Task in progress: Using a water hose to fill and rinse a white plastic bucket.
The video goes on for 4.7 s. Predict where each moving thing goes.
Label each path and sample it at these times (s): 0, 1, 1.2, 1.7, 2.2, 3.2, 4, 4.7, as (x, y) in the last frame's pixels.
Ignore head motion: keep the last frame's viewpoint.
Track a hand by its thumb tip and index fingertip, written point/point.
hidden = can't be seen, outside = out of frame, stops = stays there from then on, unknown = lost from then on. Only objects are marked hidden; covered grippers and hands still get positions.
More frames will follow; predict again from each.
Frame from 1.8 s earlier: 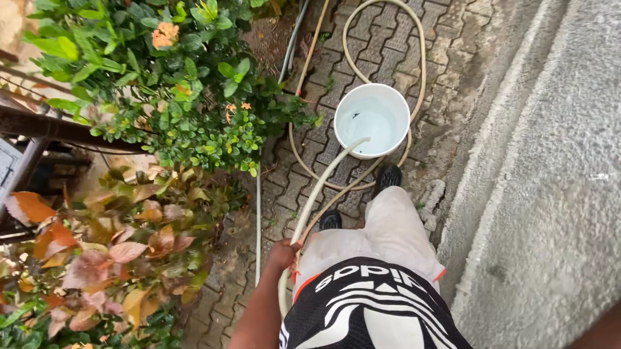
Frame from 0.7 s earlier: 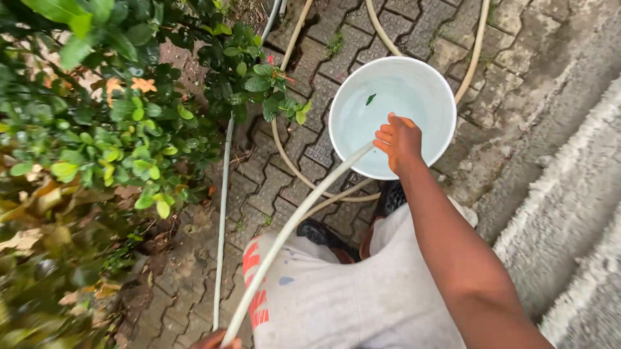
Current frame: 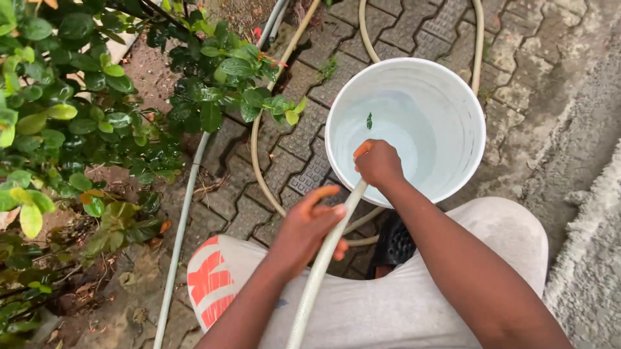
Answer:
pale garden hose: (344, 215) (354, 203) (353, 199) (350, 197) (351, 194) (356, 196) stops
left hand: (341, 214)/(339, 194) (354, 228)/(353, 205) (352, 230)/(352, 207) (350, 229)/(351, 208) (349, 226)/(353, 205) (352, 233)/(355, 210) stops
right hand: (360, 160)/(358, 160) (375, 116)/(376, 124) (376, 117)/(378, 124) (370, 125)/(373, 130) (370, 130)/(373, 130) (363, 140)/(364, 141) (362, 134)/(370, 137) (355, 127)/(363, 138)

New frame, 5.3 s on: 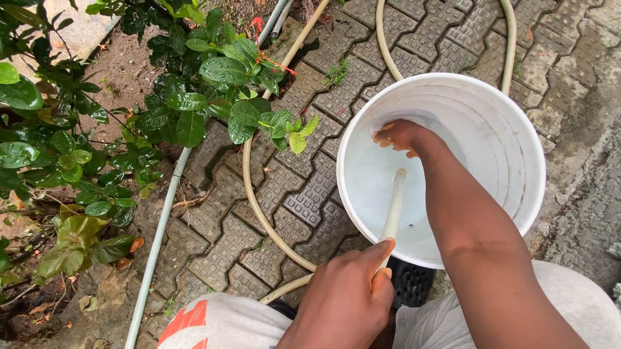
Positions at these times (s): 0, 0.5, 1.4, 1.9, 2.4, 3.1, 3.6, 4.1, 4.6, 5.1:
dark green leaf: (388, 158) (388, 158) (388, 158) (388, 158) (388, 158) (388, 158) (388, 158) (371, 173) stops
left hand: (383, 276)/(386, 243) (386, 278)/(390, 244) (384, 278)/(388, 244) (386, 279)/(391, 245) (386, 279)/(391, 244) (380, 290)/(389, 253) (383, 291)/(390, 254) (385, 286)/(391, 250) stops
right hand: (376, 138)/(377, 137) (378, 140)/(389, 140) (392, 136)/(411, 158) (390, 134)/(404, 137) (377, 143)/(383, 141) (371, 153)/(373, 160) (363, 161)/(370, 175) (361, 168)/(373, 176) (363, 162)/(375, 168) (364, 152)/(379, 159)

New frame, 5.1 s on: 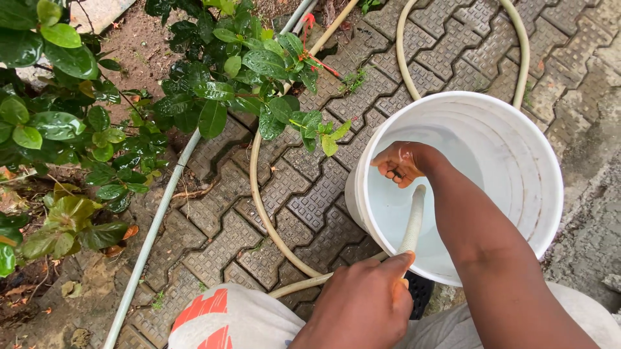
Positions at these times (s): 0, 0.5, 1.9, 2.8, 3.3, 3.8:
pale garden hose: (408, 241) (407, 246) (404, 247) (405, 245) (416, 249) (318, 298)
dark green leaf: (395, 179) (399, 188) (387, 208) (374, 229) (250, 327) hidden
left hand: (399, 290)/(407, 257) (398, 292)/(404, 262) (392, 293)/(402, 261) (397, 291)/(405, 260) (407, 294)/(420, 264) (406, 296)/(423, 267)
right hand: (371, 164)/(385, 172) (372, 160)/(390, 170) (384, 155)/(398, 168) (400, 151)/(407, 155) (331, 198)/(330, 174) (294, 227)/(239, 179)

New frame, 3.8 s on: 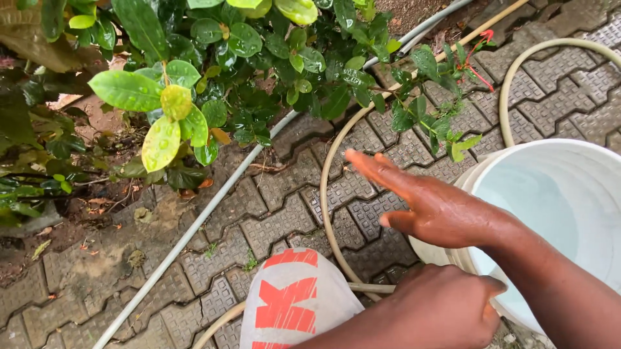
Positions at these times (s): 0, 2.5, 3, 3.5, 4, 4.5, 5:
pale garden hose: (383, 289) (475, 259) (489, 252) (496, 252) (497, 256) (495, 252) (497, 249)
left hand: (485, 312)/(504, 294) (459, 296)/(471, 273) (469, 286)/(473, 262) (478, 288)/(482, 261) (480, 291)/(484, 265) (480, 287)/(485, 261) (482, 287)/(488, 262)
right hand: (386, 214)/(356, 154) (517, 199)/(517, 189) (531, 199)/(520, 194) (503, 228)/(493, 229) (483, 238)/(481, 236) (482, 249)/(478, 247) (470, 259)/(471, 256)

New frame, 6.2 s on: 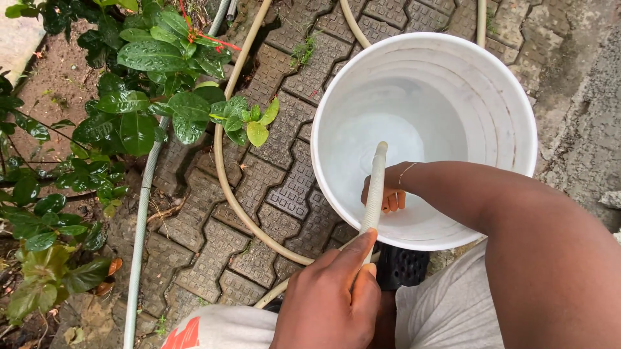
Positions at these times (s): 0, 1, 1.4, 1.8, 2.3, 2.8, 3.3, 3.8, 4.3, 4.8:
pale garden hose: (372, 213) (385, 210) (386, 210) (387, 208) (375, 209) (373, 215) (374, 217) (378, 218) stops
tiny dark leaf fragment: (396, 195) (396, 195) (396, 195) (406, 199) (416, 204) (429, 194) (450, 188) (450, 188) hidden hidden
left hand: (367, 274)/(367, 233) (379, 276)/(377, 233) (378, 276)/(375, 235) (381, 270)/(379, 226) (372, 265)/(370, 229) (369, 268)/(369, 230) (371, 268)/(370, 224) (372, 270)/(373, 225) stops
right hand: (369, 206)/(379, 211) (367, 204)/(374, 204) (364, 199)/(373, 203) (363, 206)/(375, 209) (367, 206)/(378, 211) (390, 205)/(402, 206) (403, 204)/(417, 203) (406, 195)/(415, 188) (422, 189)/(429, 190) (408, 199)/(419, 193)

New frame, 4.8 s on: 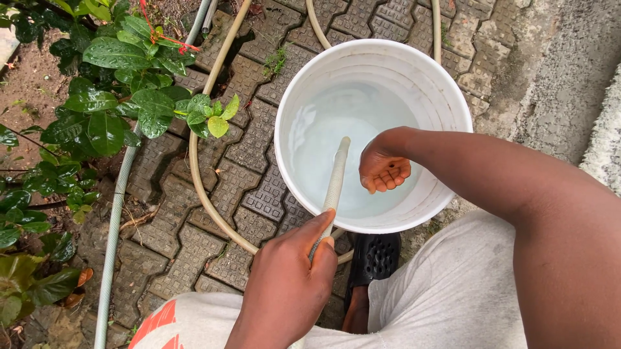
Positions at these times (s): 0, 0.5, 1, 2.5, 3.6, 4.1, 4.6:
tiny dark leaf fragment: hidden hidden hidden hidden hidden (304, 39) (345, 61)
right hand: (373, 193)/(383, 187) (366, 193)/(377, 186) (347, 180)/(362, 185) (303, 38)/outside (330, 16)/outside outside (331, 32)/(325, 6)

